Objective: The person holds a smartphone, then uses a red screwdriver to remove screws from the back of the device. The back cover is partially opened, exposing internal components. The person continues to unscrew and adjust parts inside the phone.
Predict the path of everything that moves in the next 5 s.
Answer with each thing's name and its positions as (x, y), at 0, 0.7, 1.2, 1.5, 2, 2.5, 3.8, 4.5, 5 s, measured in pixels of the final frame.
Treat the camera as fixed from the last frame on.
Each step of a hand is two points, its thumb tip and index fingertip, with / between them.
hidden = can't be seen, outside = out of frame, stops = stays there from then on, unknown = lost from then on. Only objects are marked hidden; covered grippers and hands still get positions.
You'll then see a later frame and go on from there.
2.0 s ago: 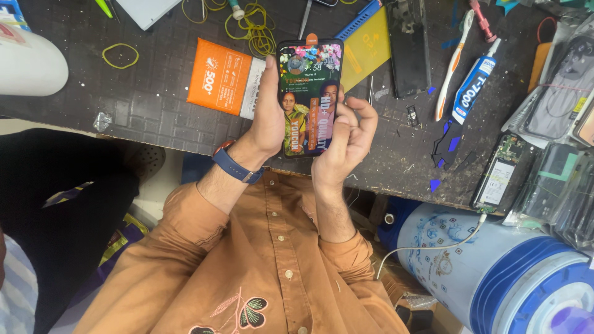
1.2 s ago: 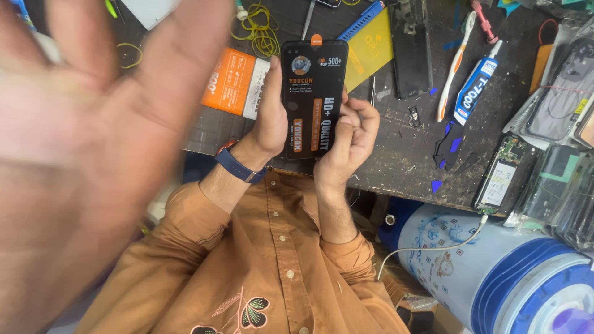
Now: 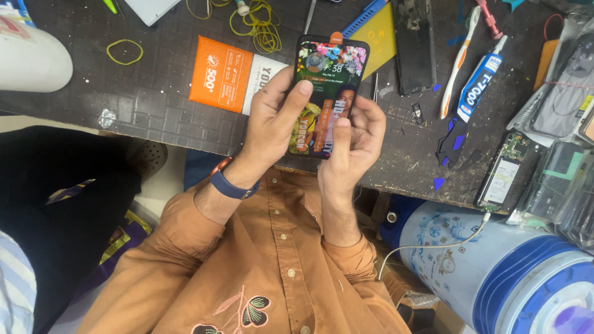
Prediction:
black smartphone: (327, 96) (311, 104) (315, 108) (316, 107) (314, 108) (287, 145) (331, 111) (333, 111) (319, 104)
left hand: (304, 85)/(321, 72) (274, 67)/(337, 71) (289, 80)/(338, 72) (290, 82)/(337, 72) (292, 83)/(336, 71) (281, 149)/(310, 103) (326, 121)/(341, 90) (318, 110)/(332, 102) (291, 110)/(298, 90)
right hand: (343, 118)/(360, 98) (316, 197)/(302, 156) (365, 182)/(338, 139) (356, 193)/(321, 155) (337, 184)/(340, 151) (335, 91)/(330, 61) (341, 117)/(352, 107) (335, 112)/(343, 106) (337, 112)/(345, 106)

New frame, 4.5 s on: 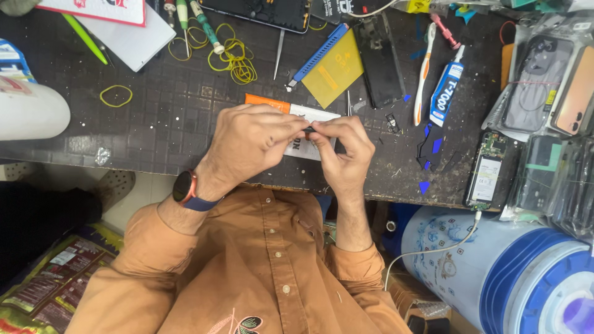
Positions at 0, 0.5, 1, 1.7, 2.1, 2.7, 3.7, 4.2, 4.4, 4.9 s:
black smartphone: (308, 131) (293, 126) (281, 129) (261, 129) (264, 127) (290, 139) (311, 132) (297, 136) (305, 140) (296, 137)
left hand: (293, 132)/(305, 123) (268, 135)/(272, 116) (255, 134)/(273, 120) (245, 129)/(253, 116) (252, 129)/(253, 112) (286, 143)/(286, 127) (278, 137)/(281, 123) (275, 139)/(281, 121) (295, 141)/(305, 131) (284, 142)/(280, 111)
right hand: (310, 131)/(317, 125) (312, 131)/(317, 125) (289, 134)/(293, 132) (269, 133)/(274, 129) (277, 133)/(279, 121) (301, 148)/(315, 130) (345, 137)/(359, 129) (309, 143)/(316, 134) (310, 142)/(317, 140) (305, 140)/(311, 133)

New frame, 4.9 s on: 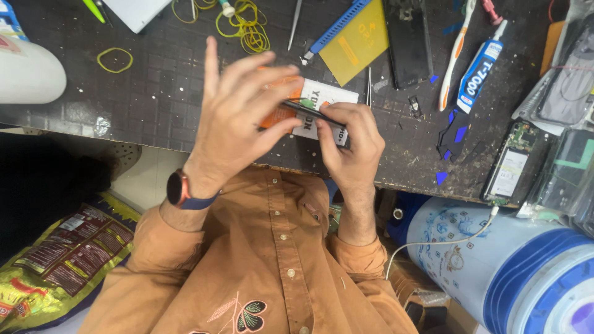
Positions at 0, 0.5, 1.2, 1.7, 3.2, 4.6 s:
black smartphone: (311, 114) (278, 96) (315, 122) (311, 127) (311, 113) (273, 112)
left hand: (298, 120)/(296, 84) (260, 97)/(252, 70) (296, 124)/(293, 109) (308, 134)/(304, 113) (293, 122)/(293, 85) (260, 113)/(258, 99)
right hand: (320, 119)/(328, 112) (301, 111)/(301, 98) (322, 127)/(345, 106) (313, 130)/(331, 122) (327, 120)/(338, 110) (289, 120)/(291, 108)

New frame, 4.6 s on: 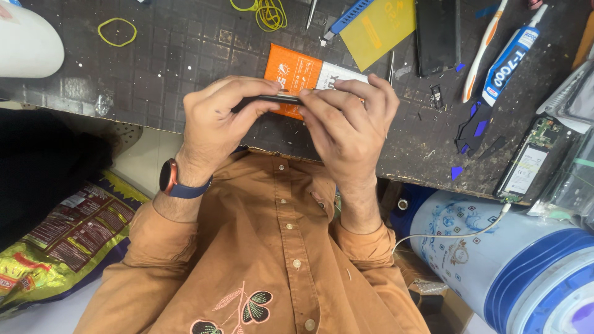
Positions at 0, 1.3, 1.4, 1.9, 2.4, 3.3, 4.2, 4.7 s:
black smartphone: (286, 100) (310, 109) (312, 110) (313, 104) (338, 131) (308, 107) (303, 122) (306, 123)
left hand: (271, 100)/(271, 86) (304, 115)/(298, 97) (306, 116)/(300, 97) (319, 129)/(300, 80) (307, 112)/(309, 102) (276, 154)/(244, 54) (261, 96)/(324, 87) (254, 110)/(330, 98)
right hand: (302, 109)/(306, 97) (307, 116)/(330, 107) (309, 113)/(331, 111) (323, 110)/(342, 102) (340, 132)/(376, 129) (337, 142)/(361, 123) (319, 154)/(340, 120) (322, 152)/(341, 122)

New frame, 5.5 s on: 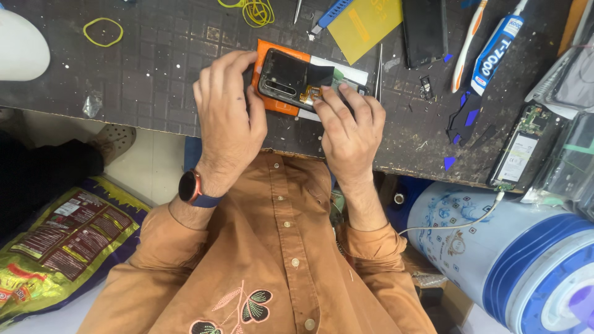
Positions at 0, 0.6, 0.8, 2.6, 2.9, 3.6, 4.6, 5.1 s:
black smartphone: (311, 83) (311, 80) (310, 79) (314, 93) stops
red screwdriver: hidden hidden hidden (388, 63) (426, 43) hidden (463, 156) (467, 153)
metal tweezers: (380, 76) (380, 76) (380, 76) (380, 76) (411, 91) (439, 46) stops
left hand: (250, 93)/(251, 52) (265, 106)/(254, 46) (281, 117)/(261, 41) (285, 124)/(275, 53) (286, 125)/(275, 56) stops
right hand: (324, 105)/(320, 98) (320, 119)/(315, 104) (321, 122)/(325, 107) (376, 79)/(393, 92) (399, 72)/(412, 82) unknown

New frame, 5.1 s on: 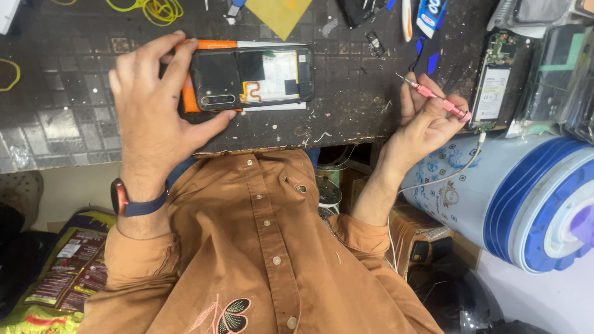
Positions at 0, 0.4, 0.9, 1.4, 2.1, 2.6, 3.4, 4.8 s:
black smartphone: (251, 78) (247, 77) (243, 78) (243, 77) (244, 78) (237, 79) stops
red screwdriver: (436, 97) (315, 87) (285, 63) (284, 65) (265, 80) hidden hidden hidden
left hand: (229, 117)/(191, 51) (224, 118)/(183, 47) (224, 120)/(183, 50) (226, 119)/(183, 49) (226, 121)/(184, 49) (219, 119)/(181, 43) stops
right hand: (439, 95)/(453, 92) (297, 88)/(358, 54) (264, 70)/(320, 33) (263, 72)/(317, 36) (250, 81)/(280, 54) (228, 95)/(232, 78) (238, 82)/(269, 66) (230, 81)/(253, 62)

